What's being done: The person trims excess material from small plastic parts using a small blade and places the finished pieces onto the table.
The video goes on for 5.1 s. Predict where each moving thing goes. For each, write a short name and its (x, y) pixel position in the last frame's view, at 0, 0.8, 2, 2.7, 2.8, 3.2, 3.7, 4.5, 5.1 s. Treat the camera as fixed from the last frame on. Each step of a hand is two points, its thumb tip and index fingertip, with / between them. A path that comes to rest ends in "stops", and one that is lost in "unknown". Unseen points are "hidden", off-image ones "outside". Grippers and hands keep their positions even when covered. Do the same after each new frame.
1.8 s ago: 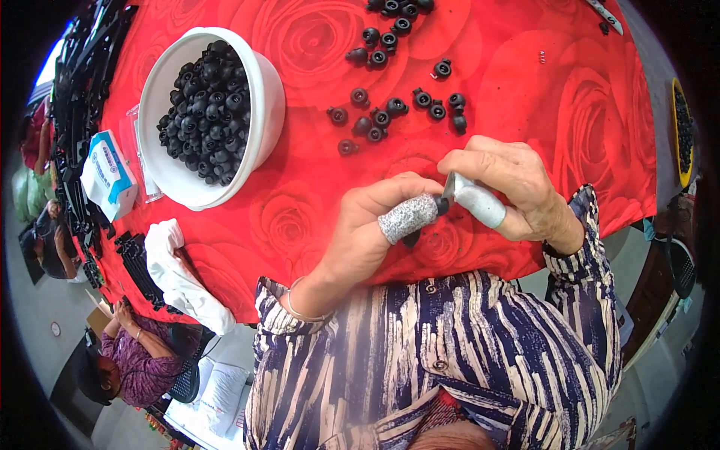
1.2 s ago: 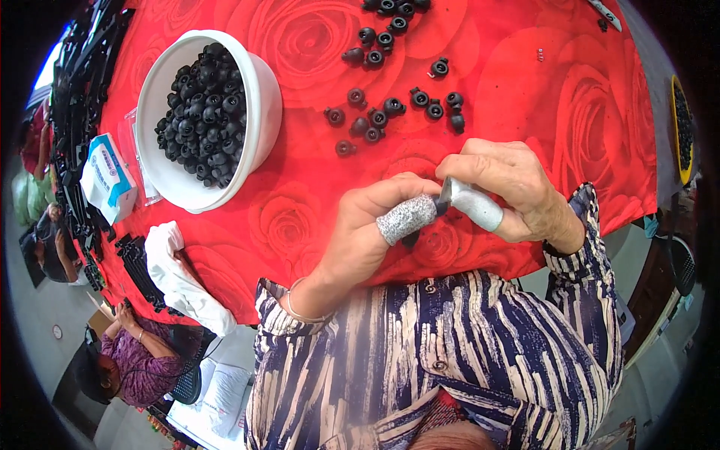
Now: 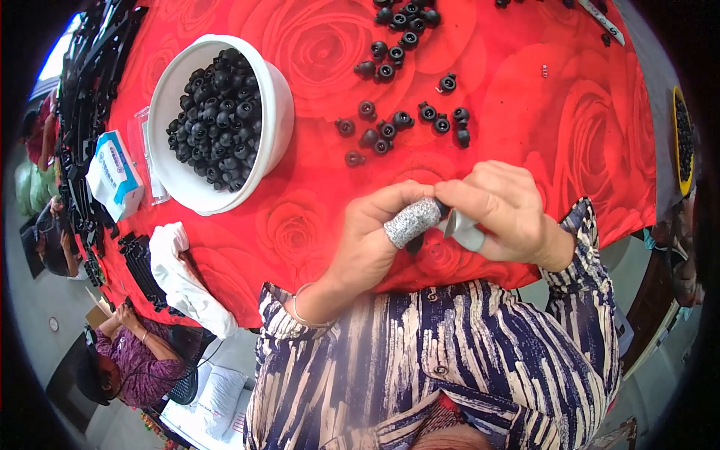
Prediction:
small metal blade: (452, 223) (484, 153) (482, 228) (483, 232) (483, 232) (487, 268) (458, 195) (448, 202) (479, 199)
round black plastic part: (462, 136) (462, 136) (450, 204) (448, 213) (449, 217) (450, 225) (444, 215) (442, 216) (435, 203)
left hand: (426, 216)/(441, 201) (315, 201)/(296, 181) (430, 209)/(438, 187) (434, 220)/(443, 208) (434, 226)/(445, 212) (436, 228)/(452, 215) (432, 224)/(445, 208) (428, 221)/(443, 200) (418, 212)/(433, 190)
right hand: (454, 218)/(444, 188) (463, 153)/(483, 139) (442, 224)/(440, 189) (443, 233)/(442, 203) (442, 239)/(441, 208) (457, 245)/(452, 216) (468, 209)/(452, 185) (459, 208)/(451, 187) (468, 227)/(457, 197)

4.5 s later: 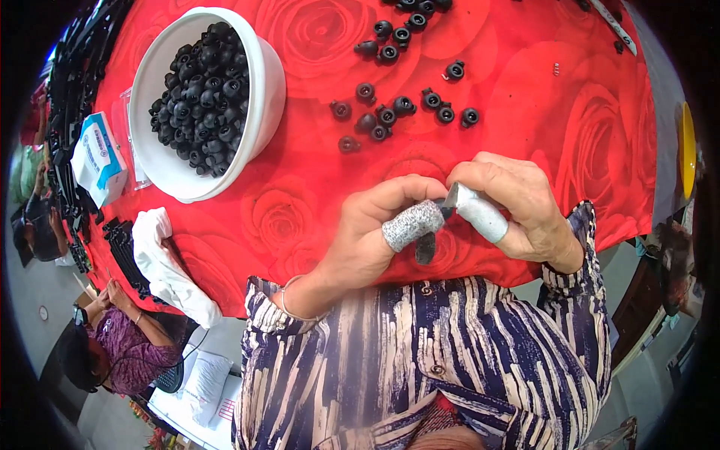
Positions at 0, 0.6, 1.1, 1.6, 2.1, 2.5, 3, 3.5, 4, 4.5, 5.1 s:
small metal blade: (452, 197) (487, 197) (473, 240) (474, 132) (471, 138) (473, 227) (496, 260) (474, 180) (457, 186) (455, 188) (463, 230)
round black plastic part: (443, 210) (437, 196) (441, 200) (223, 137) hidden hidden hidden hidden hidden hidden hidden
round black plastic part: (469, 117) (469, 117) (469, 117) (469, 117) (463, 125) (450, 197) (453, 212) (446, 204) (445, 203) (445, 204) (416, 165)
left hand: (430, 216)/(446, 194) (419, 206)/(437, 183) (429, 202)/(446, 185) (231, 162)/(208, 138) (400, 178)/(388, 142) (439, 204)/(442, 192) (440, 220)/(452, 203) (439, 219)/(449, 196) (437, 216)/(448, 189) (436, 214)/(446, 187) (404, 178)/(418, 158)
right hand: (463, 204)/(457, 182) (472, 226)/(464, 193) (451, 218)/(451, 192) (476, 126)/(487, 111) (475, 134)/(478, 119) (452, 212)/(454, 188) (456, 231)/(458, 205) (479, 202)/(471, 165) (469, 199)/(460, 173) (468, 201)/(460, 177) (463, 239)/(457, 216)

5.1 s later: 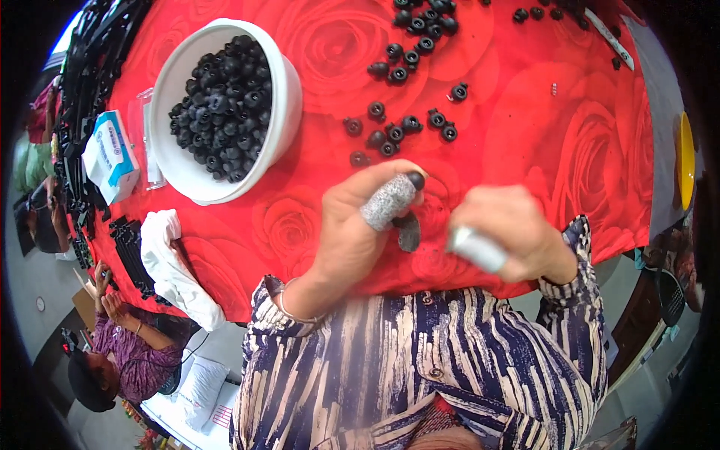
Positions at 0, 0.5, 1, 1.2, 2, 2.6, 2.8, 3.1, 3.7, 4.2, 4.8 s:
small metal blade: (459, 240) (466, 228) (474, 198) (452, 195) (452, 199) (466, 220) (469, 206) (461, 198) (478, 202) (478, 243) (485, 248)
round black plastic part: (415, 180) (446, 213) (442, 207) (445, 212) (443, 212) (432, 228) hidden hidden hidden hidden hidden
round black plastic part: (359, 160) (359, 160) (359, 160) (359, 160) (359, 160) (359, 160) (359, 160) (359, 160) (408, 196) (447, 225) (446, 233)
left hand: (405, 191)/(417, 173) (426, 216)/(446, 197) (425, 212)/(443, 192) (428, 218)/(444, 196) (430, 221)/(445, 198) (419, 233)/(421, 207) (260, 164)/(223, 147) (317, 170)/(302, 149) (392, 185)/(399, 179) (426, 215)/(438, 206) (436, 233)/(448, 225)
right hand: (460, 248)/(454, 227) (449, 229)/(446, 200) (465, 217)/(461, 187) (463, 212)/(454, 185) (465, 207)/(456, 188) (475, 232)/(464, 220) (476, 217)/(468, 204) (469, 209)/(460, 195) (453, 221)/(455, 192) (439, 234)/(445, 211) (445, 248)/(445, 217)

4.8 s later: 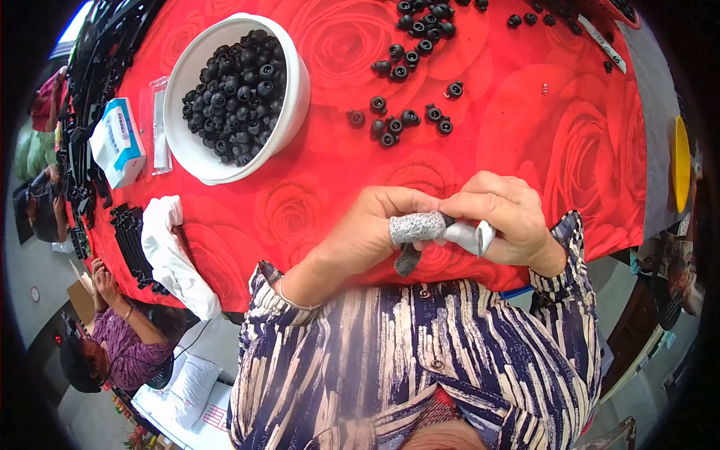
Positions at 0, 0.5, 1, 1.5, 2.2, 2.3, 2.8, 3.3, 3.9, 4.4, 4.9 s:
small metal blade: (484, 236) (484, 263) (478, 211) (450, 195) (448, 199) (447, 198) (465, 177) (450, 193) (450, 197) (446, 219) (441, 240)
round black plastic part: (447, 220) (446, 215) (439, 209) (441, 207) (439, 207) (437, 206) (436, 198) (444, 203) (445, 208) (441, 204) (431, 188)
left hand: (437, 221)/(448, 215) (435, 224)/(451, 207) (432, 221)/(447, 204) (430, 217)/(443, 194) (430, 222)/(441, 202) (429, 220)/(440, 200) (428, 210)/(441, 193) (431, 211)/(444, 191) (427, 214)/(444, 195) (425, 211)/(441, 192) (417, 202)/(438, 186)
right hand: (445, 236)/(446, 205) (468, 239)/(458, 208) (464, 226)/(464, 195) (459, 205)/(455, 186) (457, 208)/(453, 188) (455, 210)/(452, 189) (472, 188)/(467, 166) (462, 201)/(459, 183) (460, 208)/(460, 187) unknown

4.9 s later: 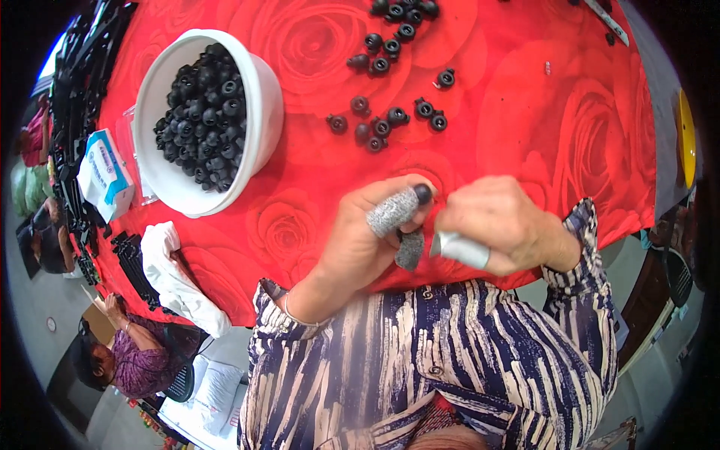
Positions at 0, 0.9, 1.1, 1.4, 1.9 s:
small metal blade: (439, 244) (478, 238) (464, 230) (465, 227) (461, 218)
left hand: (409, 209)/(431, 187) (302, 200)/(294, 173) (186, 144)/(164, 128) (371, 158)/(361, 141) (378, 158)/(374, 133)
right hand: (452, 244)/(449, 222) (446, 223)/(462, 210) (442, 218)/(455, 202) (446, 214)/(459, 197) (442, 206)/(457, 192)

